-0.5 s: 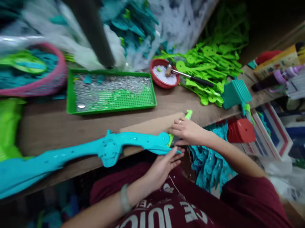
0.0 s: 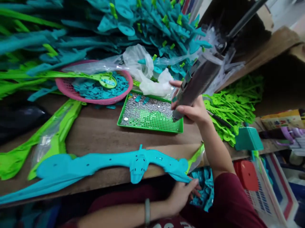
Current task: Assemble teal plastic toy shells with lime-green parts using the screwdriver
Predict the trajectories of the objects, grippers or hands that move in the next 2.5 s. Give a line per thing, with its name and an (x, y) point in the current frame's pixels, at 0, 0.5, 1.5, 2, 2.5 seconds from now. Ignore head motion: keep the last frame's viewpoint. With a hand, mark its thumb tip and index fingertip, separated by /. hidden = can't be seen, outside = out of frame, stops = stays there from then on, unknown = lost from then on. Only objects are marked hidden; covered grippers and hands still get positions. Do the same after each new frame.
grey electric screwdriver: (198, 82) (186, 98) (242, 191) (264, 208) outside
long teal toy shell with lime-green part: (137, 165) (144, 164) (142, 161) (141, 159) (147, 159)
left hand: (200, 177)/(199, 186) (198, 175)/(198, 177) unknown
right hand: (172, 106)/(168, 93) (151, 103)/(154, 96) (206, 180)/(215, 169) (213, 191)/(212, 182) outside/(257, 227)

